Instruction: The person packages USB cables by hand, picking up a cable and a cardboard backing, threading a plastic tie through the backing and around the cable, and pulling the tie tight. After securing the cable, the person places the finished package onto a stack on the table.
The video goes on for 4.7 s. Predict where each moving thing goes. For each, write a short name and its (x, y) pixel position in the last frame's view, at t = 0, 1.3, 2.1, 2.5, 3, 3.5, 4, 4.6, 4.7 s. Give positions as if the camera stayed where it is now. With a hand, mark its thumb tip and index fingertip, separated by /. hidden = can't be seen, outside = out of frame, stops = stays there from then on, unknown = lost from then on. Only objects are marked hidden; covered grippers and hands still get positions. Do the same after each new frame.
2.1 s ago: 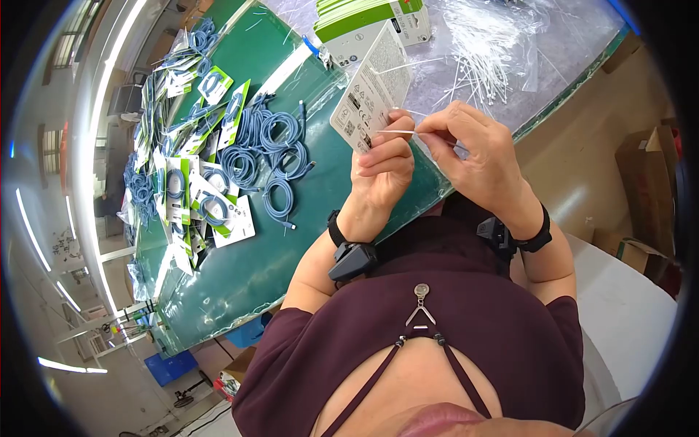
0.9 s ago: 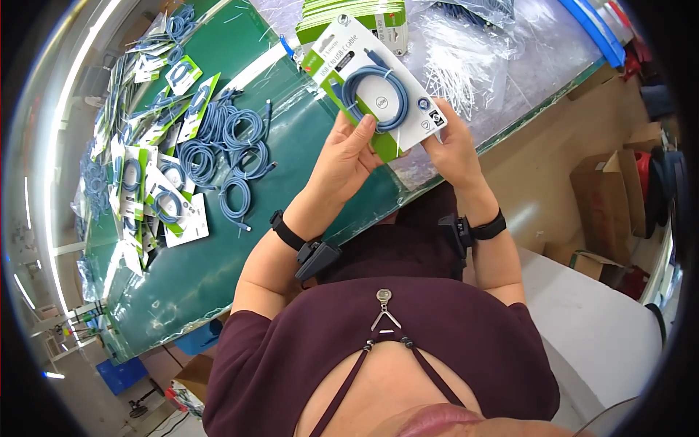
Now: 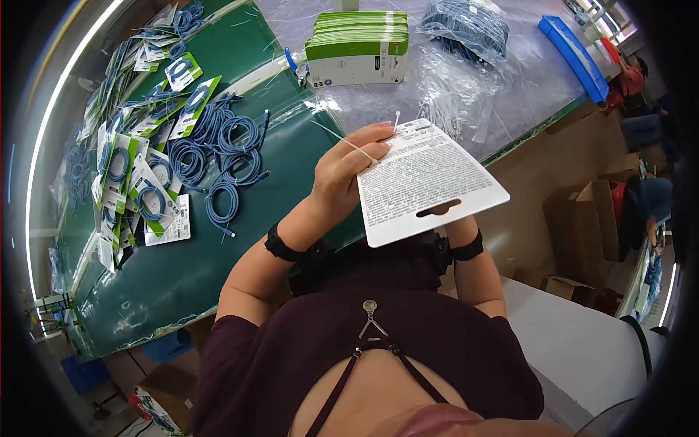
green and white card with blue cable tied on: (424, 180) (435, 215) (388, 102) (414, 132) (441, 176) (451, 203) (379, 123) (345, 118) (331, 143)
white plastic zip tie: (396, 120) hidden (390, 140) hidden hidden hidden (388, 192) (367, 171) (360, 192)
left hand: (392, 167)/(386, 148) (391, 185)/(385, 165) (370, 145)/(358, 120) (369, 149)/(368, 142) (376, 164)/(377, 152) (382, 177)/(389, 170) (371, 158)/(377, 131) (346, 159)/(353, 134) (335, 168)/(347, 145)
right hand: (430, 171)/(409, 138) (434, 199)/(424, 161) (402, 151)/(400, 145) (400, 153)/(401, 147) (400, 168)/(403, 155) (429, 217)/(444, 196) (401, 163)/(405, 143) (406, 144)/(416, 134) (398, 148)/(408, 136)

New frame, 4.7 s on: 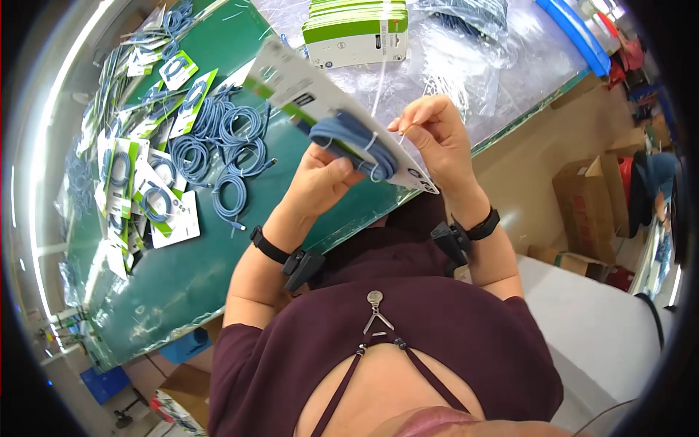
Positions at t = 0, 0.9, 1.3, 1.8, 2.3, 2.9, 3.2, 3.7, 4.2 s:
green and white card with blue cable tied on: (341, 122) (331, 130) (307, 88) (120, 115) hidden hidden hidden hidden hidden
coiled blue USB cable: (245, 126) (245, 126) (245, 126) (245, 126) (245, 126) (282, 103) (323, 107) (372, 95) (421, 95)
left hand: (348, 148)/(357, 124) (343, 162)/(347, 147) (306, 114)/(304, 98) (122, 131)/(117, 131) (173, 115)/(172, 115) (263, 90)/(258, 98) (302, 89)/(294, 94) (302, 67)/(300, 67) (321, 56)/(302, 56)
right hand: (411, 124)/(421, 111) (395, 138)/(394, 130) (406, 112)/(401, 97) (407, 118)/(399, 106) (405, 115)/(398, 106) (363, 134)/(357, 114) (342, 124)/(335, 114) (387, 113)/(380, 110) (423, 115)/(423, 116)

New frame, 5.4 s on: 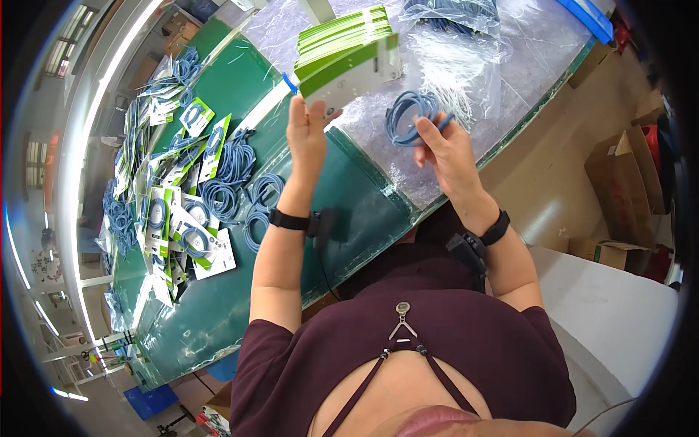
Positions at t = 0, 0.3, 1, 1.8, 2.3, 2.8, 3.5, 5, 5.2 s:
coiled blue USB cable: (412, 118) (391, 111) (378, 134) (376, 132) (395, 151) (389, 155) (391, 154) (388, 144) (385, 142)
green and white cardboard backing: (349, 74) (384, 112) (377, 140) (388, 133) (405, 154) (401, 158) (397, 157) (385, 147) (384, 145)
left hand: (320, 100)/(320, 91) (366, 132)/(361, 118) (361, 142)/(357, 131) (365, 144)/(368, 130) (382, 159)/(383, 147) (376, 162)/(377, 149) (377, 162)/(378, 149) (375, 159)/(371, 146) (370, 158)/(366, 144)
right hand: (423, 118)/(421, 125) (394, 100)/(388, 109) (409, 145)/(392, 129) (401, 160)/(387, 150) (388, 111)/(374, 108) (386, 120)/(385, 115) (393, 107)/(393, 102) (388, 167)/(358, 124) (388, 167)/(357, 124)

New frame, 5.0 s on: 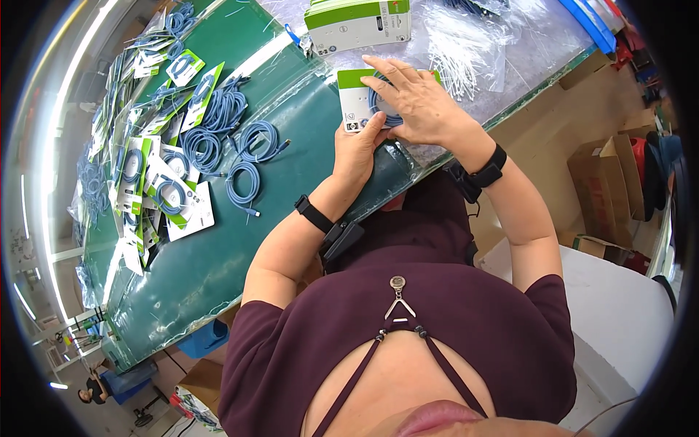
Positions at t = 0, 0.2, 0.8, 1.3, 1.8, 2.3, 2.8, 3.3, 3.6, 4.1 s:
coiled blue USB cable: (393, 101) (390, 99) (381, 104) (385, 96) (384, 101) (390, 107) (382, 107) (384, 99) (378, 101) (337, 91)
green and white cardboard backing: (391, 103) (389, 101) (396, 105) (395, 101) (395, 104) (396, 109) (386, 104) (385, 102) (379, 106) (352, 92)
left hand: (380, 113)/(375, 101) (375, 112)/(371, 99) (373, 114)/(378, 104) (377, 112)/(382, 102) (376, 115)/(380, 105) (381, 117)/(381, 108) (372, 114)/(373, 104) (374, 112)/(374, 99) (371, 113)/(367, 96) (332, 110)/(327, 102)
right hand: (391, 124)/(368, 75) (390, 124)/(367, 75) (389, 126)/(371, 90) (399, 121)/(397, 109) (391, 126)/(399, 119) (400, 97)/(396, 79) (389, 103)/(385, 80) (402, 123)/(401, 115) (395, 122)/(393, 115) (446, 80)/(445, 72)

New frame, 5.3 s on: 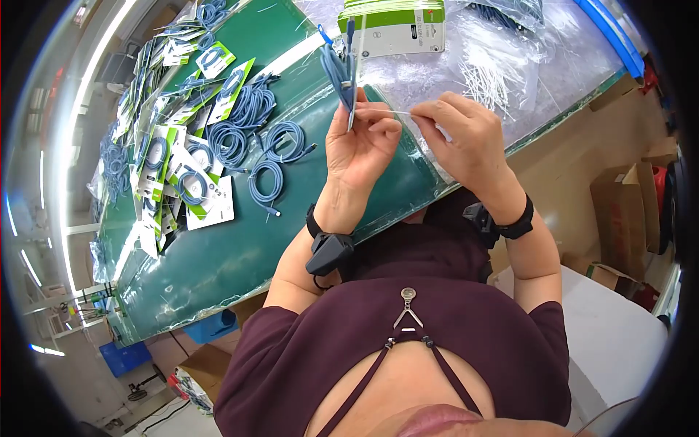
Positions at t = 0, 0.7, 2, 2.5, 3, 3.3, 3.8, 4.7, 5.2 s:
coiled blue USB cable: (339, 74) (321, 72) (418, 89) (443, 101) (506, 159) (528, 165) (523, 168) (438, 79) (428, 78)
green and white cardboard backing: (355, 68) (343, 63) (422, 89) (442, 88) (470, 125) (474, 129) (473, 126) (426, 71) (418, 68)
white plastic zip tie: (393, 111) (375, 118) hidden hidden hidden hidden hidden (436, 89) (438, 90)
left hand: (339, 98)/(356, 90) (335, 105)/(349, 91) (405, 111)/(401, 90) (423, 118)/(415, 91) (443, 148)/(447, 118) (444, 152)/(457, 125) (437, 144)/(457, 117) (417, 98)/(413, 85) (408, 95)/(403, 77)
right hand: (423, 117)/(424, 113) (405, 122)/(406, 118) (439, 130)/(436, 124) (440, 136)/(442, 131) (437, 150)/(439, 127) (431, 135)/(429, 108) (433, 159)/(426, 129) (448, 98)/(449, 90) (452, 101)/(449, 91)

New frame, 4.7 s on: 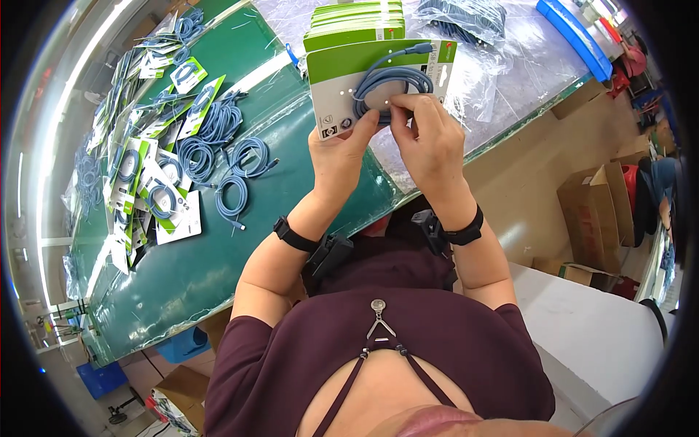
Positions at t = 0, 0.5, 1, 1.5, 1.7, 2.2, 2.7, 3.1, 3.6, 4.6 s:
coiled blue USB cable: (391, 94) (383, 94) (381, 94) (383, 96) (393, 103) (461, 109) (387, 123) (388, 124) (381, 110) (386, 119)
green and white cardboard backing: (380, 86) (373, 85) (372, 86) (373, 87) (377, 91) (415, 129) (372, 99) (407, 119) (392, 108) (392, 119)
white plastic zip tie: (389, 103) (391, 103) (387, 105) (385, 107) (385, 111) (384, 123) (384, 136) (393, 157) (391, 137) (393, 145)
left hand: (371, 112)/(367, 100) (363, 110)/(359, 93) (362, 110)/(359, 94) (364, 114)/(359, 102) (366, 127)/(359, 109) (397, 157)/(396, 130) (366, 142)/(365, 124) (370, 141)/(384, 133) (364, 133)/(376, 122) (369, 141)/(374, 126)
right hand: (400, 111)/(400, 103) (404, 113)/(400, 104) (400, 114)/(398, 105) (401, 113)/(398, 105) (402, 118)/(401, 109) (394, 143)/(406, 117) (448, 172)/(445, 156) (410, 133)/(413, 106) (421, 126)/(424, 111) (415, 146)/(406, 132)

